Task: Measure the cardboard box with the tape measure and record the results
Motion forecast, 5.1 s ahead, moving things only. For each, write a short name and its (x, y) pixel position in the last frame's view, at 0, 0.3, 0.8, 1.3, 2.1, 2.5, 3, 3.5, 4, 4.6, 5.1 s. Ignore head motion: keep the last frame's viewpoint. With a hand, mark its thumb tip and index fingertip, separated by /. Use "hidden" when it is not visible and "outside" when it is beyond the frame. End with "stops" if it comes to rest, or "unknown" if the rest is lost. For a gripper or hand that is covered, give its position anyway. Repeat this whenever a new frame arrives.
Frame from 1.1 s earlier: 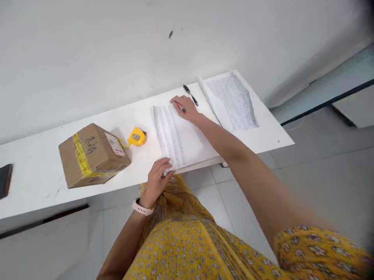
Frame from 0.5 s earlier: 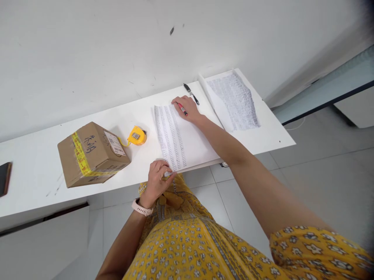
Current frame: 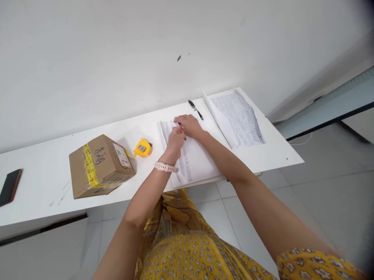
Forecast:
red and black pen: (181, 128) (186, 124) (194, 118) (195, 106) (189, 108) stops
right hand: (178, 126)/(174, 123) (179, 124)/(175, 122) (183, 112)/(181, 113) (180, 105)/(180, 112) (178, 112)/(183, 114) stops

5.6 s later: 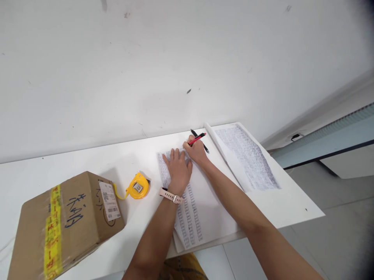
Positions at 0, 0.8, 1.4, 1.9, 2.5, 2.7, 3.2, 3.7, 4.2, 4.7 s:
red and black pen: (196, 139) (197, 140) (196, 139) (197, 139) (197, 139) (198, 139) (197, 138) (197, 139) (196, 153) (191, 186)

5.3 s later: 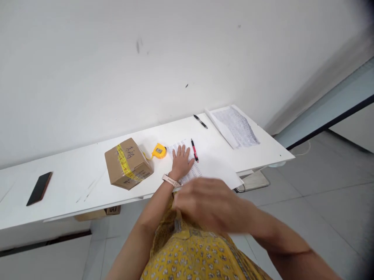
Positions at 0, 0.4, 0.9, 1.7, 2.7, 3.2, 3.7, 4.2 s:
yellow tape measure: (160, 152) (160, 152) (163, 151) (137, 206) (125, 199) (146, 210) (144, 212) (145, 207)
paper sheets with columns of writing: (203, 165) (197, 172) (194, 166) (188, 171) stops
left hand: (192, 159)/(189, 149) (189, 159)/(190, 150) (167, 153)/(154, 143) (138, 210)/(118, 190) (116, 201)/(117, 185) (125, 210)/(136, 193) (123, 211)/(136, 197) (123, 206)/(132, 189)
right hand: (191, 204)/(174, 203) (190, 163)/(188, 153) (189, 155)/(189, 144) (127, 197)/(128, 192) (110, 189)/(122, 187) (112, 144)/(121, 144) (116, 151)/(119, 153) (117, 151)/(121, 154)

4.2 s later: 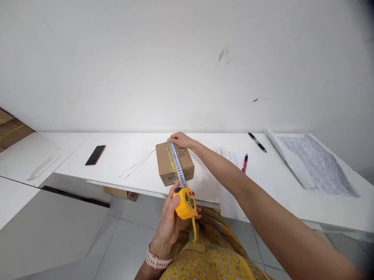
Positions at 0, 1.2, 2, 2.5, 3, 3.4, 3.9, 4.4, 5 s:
yellow tape measure: (185, 203) (139, 170) (147, 168) (160, 209) (144, 193) (152, 186) (177, 193) (182, 192) (185, 198)
cardboard box with yellow tape: (175, 163) (175, 163) (175, 163) (175, 163) (176, 161) (180, 165) (185, 162) (184, 161) (185, 159)
left hand: (178, 193)/(181, 181) (139, 162)/(148, 161) (149, 159)/(157, 159) (161, 217)/(173, 194) (141, 194)/(147, 181) (150, 184)/(155, 173) (175, 191)/(179, 180) (182, 189)/(184, 178) (187, 197)/(185, 183)
right hand: (169, 141)/(171, 145) (190, 161)/(189, 159) (191, 165)/(188, 162) (197, 170)/(196, 174) (191, 171)/(190, 153) (188, 165)/(188, 154) (195, 149)/(191, 138) (197, 147)/(183, 142) (196, 145)/(184, 141)

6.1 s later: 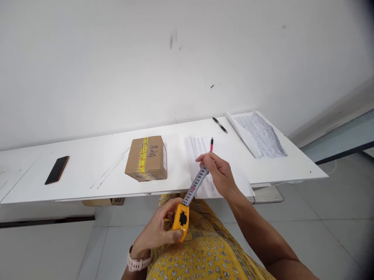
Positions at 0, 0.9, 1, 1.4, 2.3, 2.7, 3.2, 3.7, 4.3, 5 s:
yellow tape measure: (181, 222) (182, 152) (181, 152) (175, 152) stops
red and black pen: (212, 145) (214, 146) (213, 142) (216, 143) (217, 130) stops
left hand: (183, 232)/(183, 201) (185, 156)/(181, 142) (183, 155)/(180, 143) (204, 154)/(211, 151) (210, 149)/(208, 145) (209, 149)/(209, 140) stops
right hand: (205, 158)/(196, 164) (207, 147)/(212, 144) (207, 149)/(209, 143) (219, 143)/(211, 140) (209, 125)/(209, 128) (207, 128)/(210, 130) (207, 131)/(211, 134) stops

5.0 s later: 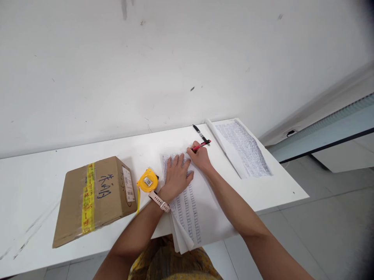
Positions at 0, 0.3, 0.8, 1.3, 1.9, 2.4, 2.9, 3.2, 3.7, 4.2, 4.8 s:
yellow tape measure: (148, 181) (148, 181) (148, 181) (148, 181) (148, 181) (148, 181) (162, 205) outside outside outside outside
red and black pen: (200, 145) (200, 145) (200, 145) (201, 145) (203, 145) (191, 157) (176, 181) stops
left hand: (191, 172)/(189, 161) (191, 172)/(189, 161) (191, 171)/(189, 161) (191, 171)/(190, 161) (191, 171)/(189, 161) (173, 178)/(172, 167) (172, 220)/(144, 188) outside/(113, 254) outside outside outside
right hand: (188, 149)/(193, 152) (189, 149)/(194, 152) (189, 150)/(195, 152) (190, 149)/(195, 152) (190, 149)/(195, 152) (188, 152)/(183, 150) (174, 174)/(163, 175) (131, 272)/(145, 262) (67, 164)/(93, 168) (70, 187)/(95, 184) (86, 208)/(116, 202)

